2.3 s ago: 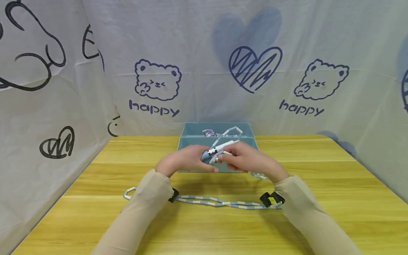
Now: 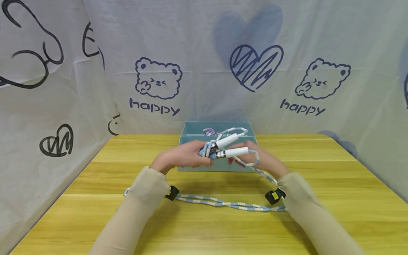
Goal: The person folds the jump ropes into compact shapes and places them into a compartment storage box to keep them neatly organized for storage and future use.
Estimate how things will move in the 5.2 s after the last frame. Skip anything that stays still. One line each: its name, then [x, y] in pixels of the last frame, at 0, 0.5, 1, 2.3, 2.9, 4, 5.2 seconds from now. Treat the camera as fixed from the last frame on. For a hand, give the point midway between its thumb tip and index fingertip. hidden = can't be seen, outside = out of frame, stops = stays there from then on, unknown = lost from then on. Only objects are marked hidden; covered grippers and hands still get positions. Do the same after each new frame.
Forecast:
blue and white beaded jump rope: [212, 151] [211, 142] [212, 146] [212, 150] [205, 147] [205, 150] [214, 162]
left hand: [212, 160] [214, 147] [212, 147] [214, 154] [206, 150] [207, 153] [217, 166]
right hand: [225, 155] [217, 161] [217, 168] [215, 159] [226, 157] [242, 144] [234, 135]

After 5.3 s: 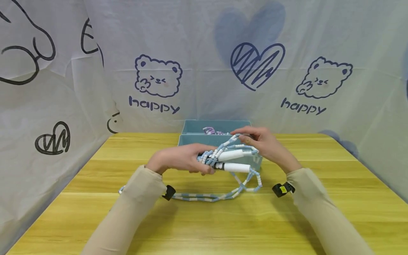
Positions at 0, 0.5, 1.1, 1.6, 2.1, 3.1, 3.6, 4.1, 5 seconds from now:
blue and white beaded jump rope: [214, 159] [208, 145] [204, 133] [198, 128] [192, 126] [207, 140] [211, 148] [215, 161] [216, 160]
left hand: [217, 164] [213, 151] [208, 135] [202, 128] [194, 127] [208, 142] [213, 152] [217, 165] [218, 166]
right hand: [233, 136] [229, 144] [216, 154] [216, 154] [227, 157] [225, 144] [229, 139] [233, 136] [231, 141]

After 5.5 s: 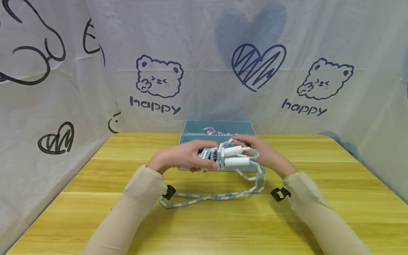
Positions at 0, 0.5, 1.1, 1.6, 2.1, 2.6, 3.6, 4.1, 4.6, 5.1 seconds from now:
blue and white beaded jump rope: [215, 156] [209, 141] [199, 130] [186, 122] [188, 124] [191, 126] [209, 146] [213, 156] [218, 162] [217, 157]
left hand: [217, 162] [214, 142] [204, 133] [193, 124] [193, 128] [196, 124] [214, 145] [218, 156] [222, 161] [222, 157]
right hand: [228, 143] [224, 152] [215, 155] [221, 154] [231, 158] [231, 162] [233, 140] [233, 137] [233, 136] [232, 143]

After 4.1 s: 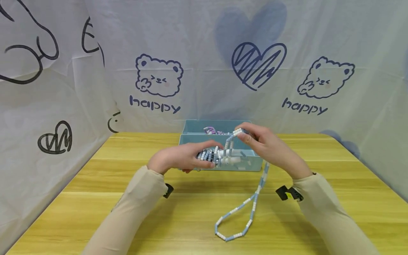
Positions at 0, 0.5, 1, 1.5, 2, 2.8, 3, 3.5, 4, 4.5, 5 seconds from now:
blue and white beaded jump rope: [213, 156] [218, 162] [217, 157] [213, 147] [205, 138] [191, 125] [189, 126] [187, 124] [191, 126] [199, 136] [211, 156]
left hand: [218, 156] [222, 161] [221, 157] [216, 145] [208, 135] [195, 122] [193, 122] [192, 121] [195, 125] [204, 135] [216, 156]
right hand: [233, 137] [233, 136] [232, 143] [228, 152] [218, 155] [223, 154] [226, 154] [229, 155] [232, 155] [235, 144] [236, 141]

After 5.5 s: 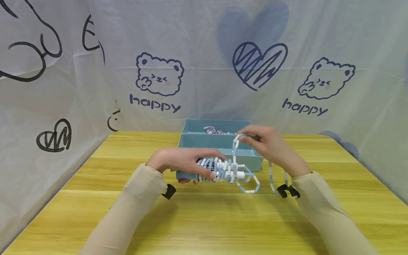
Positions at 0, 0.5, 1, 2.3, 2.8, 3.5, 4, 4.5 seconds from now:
blue and white beaded jump rope: [214, 169] [214, 158] [208, 141] [197, 129] [201, 133] [214, 148] [220, 158] [221, 157]
left hand: [219, 166] [216, 154] [209, 136] [199, 124] [202, 131] [216, 147] [222, 157] [225, 153]
right hand: [235, 140] [233, 141] [231, 150] [226, 157] [237, 162] [235, 147] [232, 141] [232, 141]

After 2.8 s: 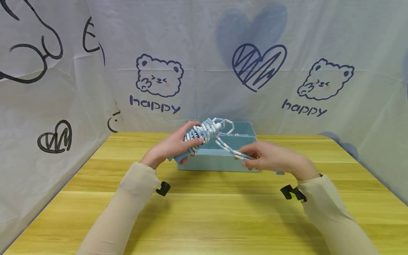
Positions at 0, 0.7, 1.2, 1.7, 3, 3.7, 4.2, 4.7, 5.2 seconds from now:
blue and white beaded jump rope: [200, 134] [213, 149] [219, 159] [220, 158] [213, 145] [213, 146] stops
left hand: [202, 132] [215, 148] [221, 158] [224, 153] [213, 141] [216, 141] [214, 142] stops
right hand: [236, 162] [235, 148] [232, 142] [231, 141] [233, 128] [234, 132] [235, 133] [240, 139] [242, 138]

